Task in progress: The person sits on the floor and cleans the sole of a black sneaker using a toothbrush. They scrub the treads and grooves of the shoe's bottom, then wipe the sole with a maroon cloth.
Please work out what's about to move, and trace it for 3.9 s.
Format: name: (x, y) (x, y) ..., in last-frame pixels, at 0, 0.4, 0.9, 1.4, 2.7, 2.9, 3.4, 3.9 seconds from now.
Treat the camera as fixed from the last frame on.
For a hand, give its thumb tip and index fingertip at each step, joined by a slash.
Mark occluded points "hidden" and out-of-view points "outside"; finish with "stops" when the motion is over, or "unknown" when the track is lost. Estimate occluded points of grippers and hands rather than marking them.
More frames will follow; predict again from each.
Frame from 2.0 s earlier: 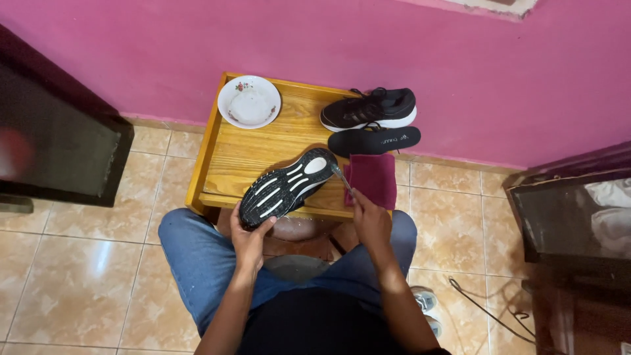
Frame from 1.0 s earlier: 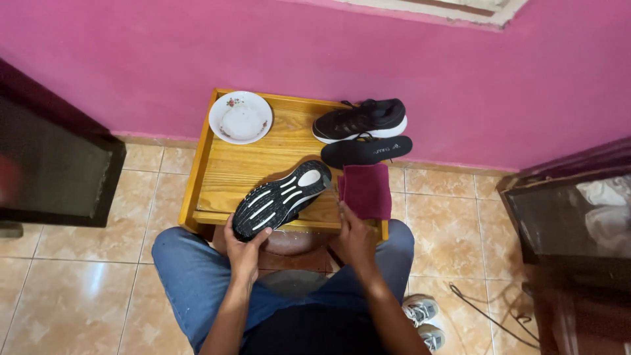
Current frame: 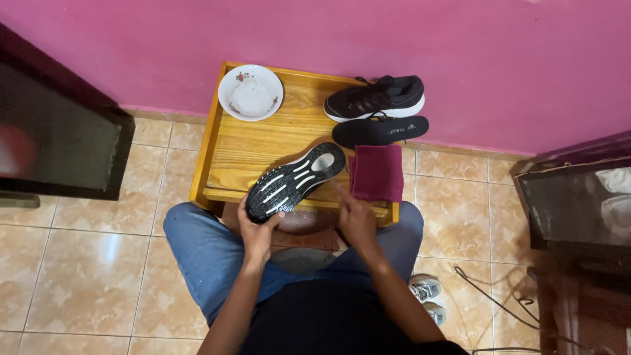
toothbrush: (331, 177) (336, 175) (344, 172) (350, 174) (357, 170) (353, 170) (361, 163) (358, 172)
right hand: (342, 204)/(337, 187) (347, 198)/(344, 183) (352, 195)/(348, 180) (357, 198)/(356, 183) (366, 194)/(364, 180) (364, 193)/(361, 179) (368, 189)/(366, 176) (363, 192)/(361, 179)

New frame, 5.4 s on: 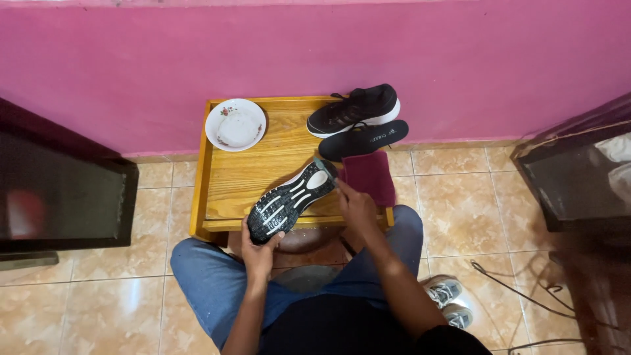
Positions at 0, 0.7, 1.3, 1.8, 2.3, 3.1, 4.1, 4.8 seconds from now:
toothbrush: (327, 172) (331, 181) (334, 180) (324, 175) (330, 167) (339, 172) (313, 168) (322, 164)
right hand: (342, 192)/(337, 182) (344, 206)/(340, 193) (346, 201)/(341, 190) (338, 195)/(334, 185) (341, 189)/(337, 178) (355, 191)/(350, 183) (333, 182)/(326, 173) (340, 179)/(333, 171)

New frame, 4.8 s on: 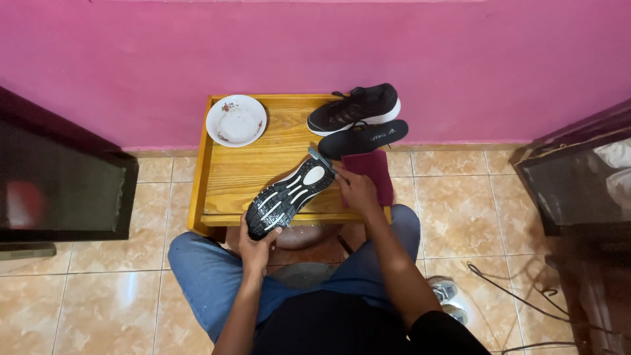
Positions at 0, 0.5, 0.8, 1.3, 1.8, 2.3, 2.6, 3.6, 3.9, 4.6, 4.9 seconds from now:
toothbrush: (322, 161) (350, 177) (337, 168) (327, 169) (317, 183) (314, 189) (316, 189) (316, 185) (318, 187) (312, 189) (303, 199)
right hand: (340, 176)/(334, 168) (364, 195)/(357, 187) (349, 189)/(346, 180) (343, 190)/(336, 179) (328, 196)/(322, 189) (332, 204)/(324, 192) (337, 210)/(325, 197) (334, 204)/(328, 195) (330, 206)/(323, 194) (328, 212)/(323, 199) (318, 219)/(312, 205)

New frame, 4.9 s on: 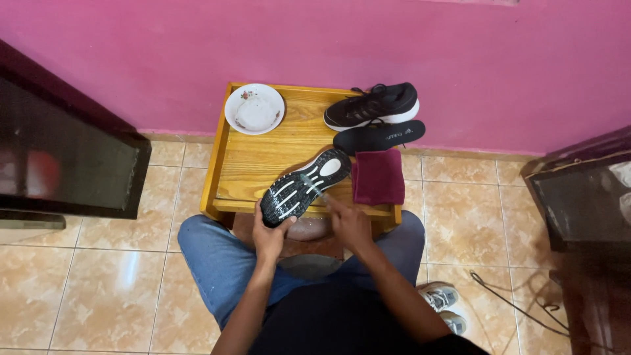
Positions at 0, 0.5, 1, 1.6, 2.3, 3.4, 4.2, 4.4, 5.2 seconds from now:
toothbrush: (317, 189) (318, 188) (308, 195) (333, 184) (331, 187) (319, 202) (334, 184) (330, 182) (333, 173)
right hand: (330, 210)/(325, 197) (336, 209)/(329, 198) (325, 215)/(320, 202) (349, 207)/(344, 197) (347, 208)/(339, 196) (335, 223)/(329, 212) (349, 204)/(343, 193) (345, 203)/(339, 194) (344, 193)/(339, 181)

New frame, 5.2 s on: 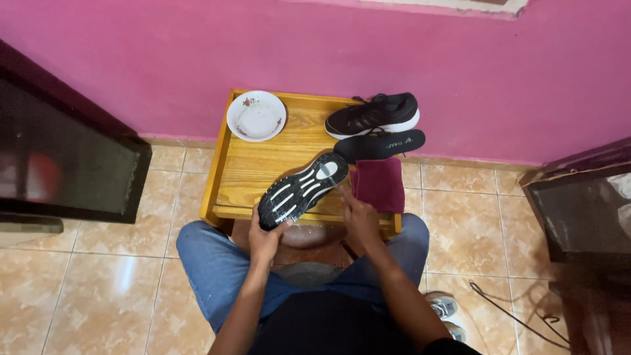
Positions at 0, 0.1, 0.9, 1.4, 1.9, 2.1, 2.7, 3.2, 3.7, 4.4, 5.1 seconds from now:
toothbrush: (334, 181) (342, 172) (342, 180) (347, 181) (340, 188) (349, 186) (346, 176) (345, 176) (347, 176) (334, 187) (341, 186)
right hand: (345, 202)/(340, 190) (354, 195)/(351, 183) (344, 193)/(346, 196) (357, 197)/(357, 197) (358, 203)/(357, 200) (366, 201)/(364, 199) (361, 195)/(360, 193) (356, 193)/(355, 192) (357, 192)/(357, 192) (343, 200)/(344, 199) (350, 203)/(352, 203)

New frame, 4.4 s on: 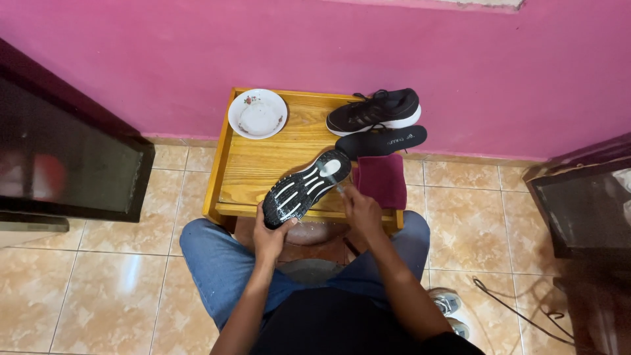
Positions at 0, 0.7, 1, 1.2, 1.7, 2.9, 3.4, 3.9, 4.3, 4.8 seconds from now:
toothbrush: (335, 183) (342, 182) (330, 189) (339, 191) (315, 194) (316, 194) (306, 204) (316, 199) (312, 202) (326, 190)
left hand: (301, 218)/(266, 199) (301, 216)/(266, 197) (302, 216)/(266, 196) (301, 216)/(266, 197) (306, 214)/(267, 194) (288, 205)/(275, 195) (288, 205)/(275, 195) (291, 205)/(278, 196) stops
right hand: (344, 196)/(345, 195) (352, 199)/(353, 199) (344, 210)/(346, 214) (349, 206)/(351, 208) (329, 211)/(331, 210) (331, 213)/(333, 217) (322, 219)/(325, 222) (332, 217)/(337, 219) (330, 220)/(333, 222) (339, 212)/(338, 212)

